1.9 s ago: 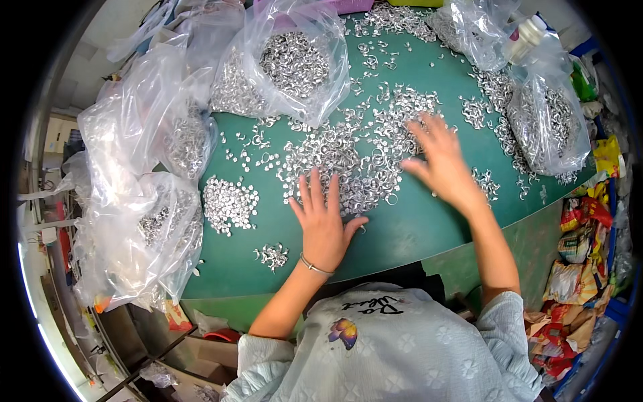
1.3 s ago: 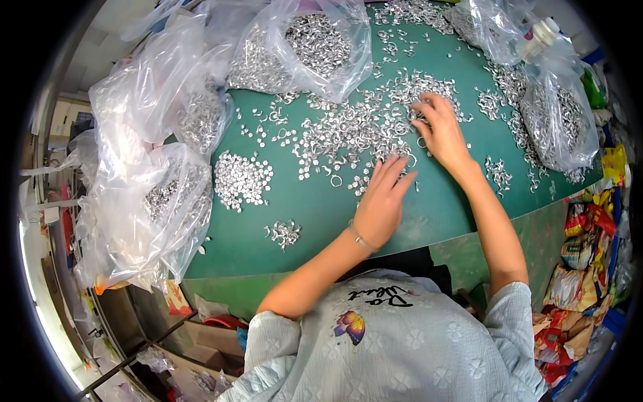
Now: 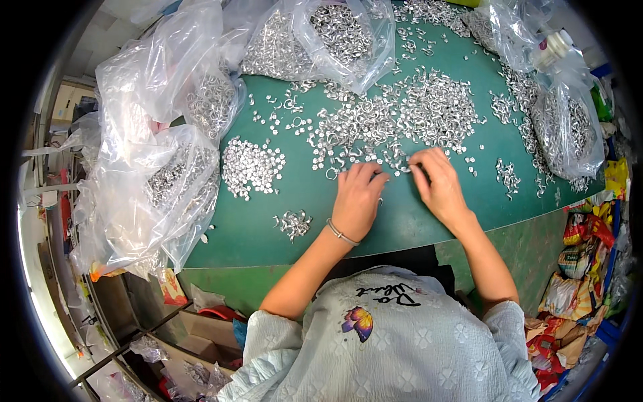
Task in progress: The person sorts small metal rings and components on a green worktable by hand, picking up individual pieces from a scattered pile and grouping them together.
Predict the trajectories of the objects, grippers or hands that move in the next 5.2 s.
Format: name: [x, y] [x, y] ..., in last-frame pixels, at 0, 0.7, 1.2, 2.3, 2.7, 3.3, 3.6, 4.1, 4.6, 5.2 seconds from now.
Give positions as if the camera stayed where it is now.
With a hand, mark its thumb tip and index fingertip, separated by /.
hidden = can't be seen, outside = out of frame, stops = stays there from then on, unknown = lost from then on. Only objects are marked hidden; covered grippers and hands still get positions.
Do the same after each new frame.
left hand: [379, 188]/[388, 177] [392, 164]/[389, 154] [396, 162]/[395, 154] [388, 146]/[390, 127] [364, 148]/[361, 123] [361, 180]/[375, 168] [357, 168]/[355, 147] [356, 169]/[354, 152] [355, 162]/[354, 152] [372, 169]/[370, 157]
right hand: [413, 168]/[413, 163] [442, 149]/[439, 148] [409, 167]/[416, 152] [443, 127]/[446, 100] [391, 166]/[390, 149] [410, 160]/[408, 146] [422, 139]/[423, 127] [404, 145]/[402, 142] [388, 153]/[389, 152] [407, 142]/[403, 136]

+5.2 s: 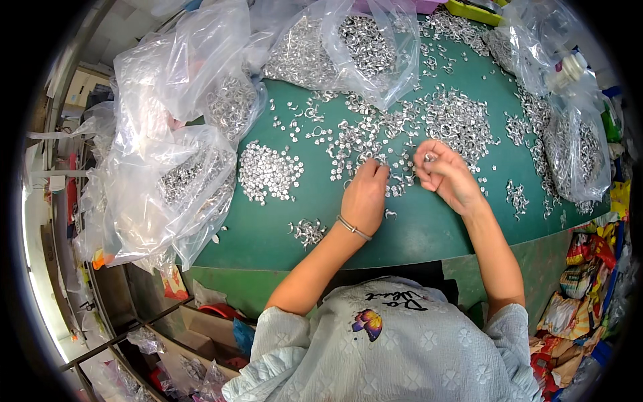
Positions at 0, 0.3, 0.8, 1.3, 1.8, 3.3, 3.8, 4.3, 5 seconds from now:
left hand: [387, 183]/[386, 171] [380, 183]/[380, 172] [380, 183]/[380, 174] [380, 175]/[379, 170] [378, 169]/[375, 165] [428, 141]/[437, 123] [384, 147]/[390, 140] [374, 159]/[377, 152] [372, 174]/[393, 173]
right hand: [424, 159]/[420, 153] [395, 177]/[402, 173] [413, 157]/[412, 154] [413, 137]/[409, 141] [414, 164]/[403, 167] [444, 132]/[443, 120] [470, 145]/[460, 138] [427, 173]/[419, 172] [385, 194]/[380, 187]

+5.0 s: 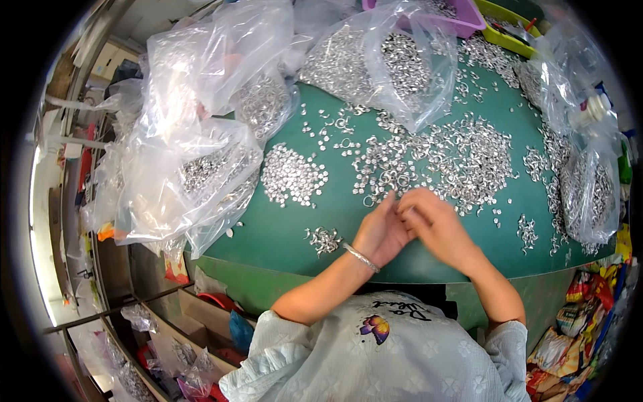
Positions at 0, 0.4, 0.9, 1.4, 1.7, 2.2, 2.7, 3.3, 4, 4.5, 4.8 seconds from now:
bunch of silver metal rings: hidden [355, 222] [209, 62] hidden hidden hidden hidden hidden hidden hidden hidden
left hand: [394, 192]/[415, 194] [354, 209]/[362, 195] [201, 48]/[208, 46] [177, 59]/[177, 44] [343, 159]/[342, 137] [363, 163]/[364, 151] [404, 186]/[413, 175] [431, 181]/[443, 156] [456, 193]/[468, 178] [465, 184]/[470, 187] [469, 180]/[474, 181]
right hand: [405, 214]/[401, 206] [409, 221]/[405, 211] [413, 231]/[410, 219] [451, 213]/[453, 202] [399, 171]/[399, 138] [468, 185]/[476, 160] [434, 189]/[438, 181] [485, 181]/[488, 168] [477, 176]/[480, 164] [494, 178]/[496, 170] [490, 182]/[491, 180]

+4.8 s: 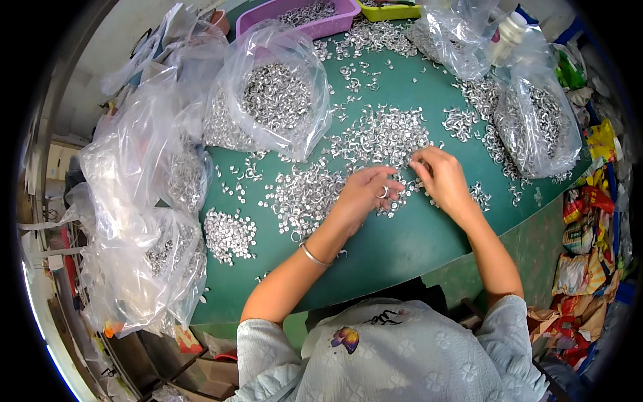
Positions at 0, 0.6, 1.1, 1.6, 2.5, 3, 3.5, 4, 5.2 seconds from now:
bunch of silver metal rings: [384, 192] [359, 215] [353, 236] [369, 233] [367, 235] [365, 227] [347, 253] [352, 247] [359, 243]
left hand: [387, 174]/[396, 172] [363, 195]/[372, 191] [354, 226]/[363, 215] [372, 215]/[389, 217] [370, 219]/[380, 207] [369, 216]/[376, 206] [350, 235]/[363, 225] [353, 229]/[369, 217] [361, 221]/[373, 211]
right hand: [413, 165]/[413, 162] [423, 160]/[421, 167] [400, 183]/[399, 178] [380, 179]/[382, 171] [384, 170]/[383, 170] [395, 177]/[397, 176] [352, 190]/[348, 174] [372, 183]/[375, 189] [380, 156]/[384, 149]

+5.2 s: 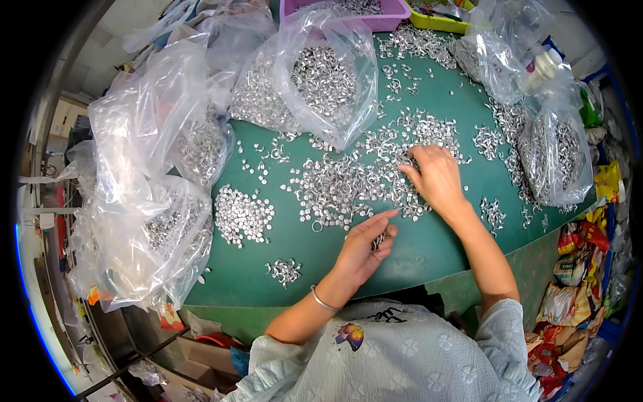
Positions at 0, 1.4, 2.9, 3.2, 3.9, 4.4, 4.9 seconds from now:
bunch of silver metal rings: [378, 241] [379, 243] [374, 245] [373, 246] [364, 243] [368, 248] [362, 249]
left hand: [384, 220]/[395, 212] [385, 223]/[396, 214] [380, 225]/[390, 216] [378, 227]/[389, 217] [368, 224]/[377, 214] [375, 230]/[384, 218] [368, 230]/[377, 217]
right hand: [411, 159]/[415, 154] [416, 156]/[412, 153] [406, 167]/[397, 160] [405, 167]/[398, 161] [404, 18]/[394, 16] [468, 171]/[442, 139] [500, 87]/[497, 72]

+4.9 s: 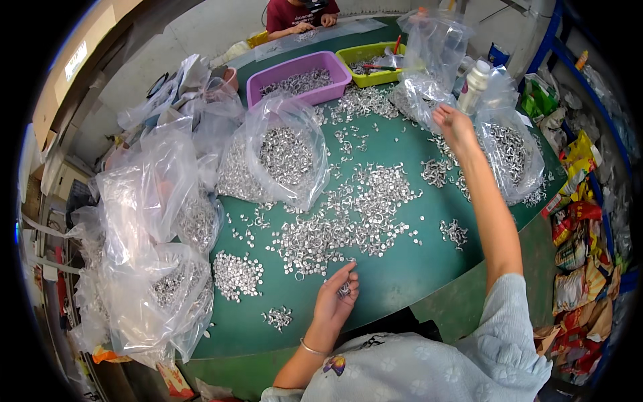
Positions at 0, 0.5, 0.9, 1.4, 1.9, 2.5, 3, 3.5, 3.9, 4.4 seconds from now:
bunch of silver metal rings: [344, 289] [346, 283] [350, 290] [334, 291] [333, 291] [335, 290] [335, 281] [276, 300] hidden hidden
left hand: [345, 272]/[352, 261] [340, 271]/[349, 258] [348, 276]/[359, 266] [328, 281]/[334, 267] [328, 282]/[334, 268] [331, 281]/[336, 266] [325, 270]/[334, 260] [262, 289]/[270, 277] [143, 184]/[144, 174] [298, 276]/[290, 249]
right hand: [440, 118]/[436, 106] [414, 136]/[411, 126] [384, 215]/[382, 208] [340, 254]/[327, 246] [323, 222]/[318, 215] [324, 224]/[319, 221] [339, 257]/[336, 253] [343, 262]/[337, 253] [347, 265]/[337, 250] [353, 272]/[338, 247]

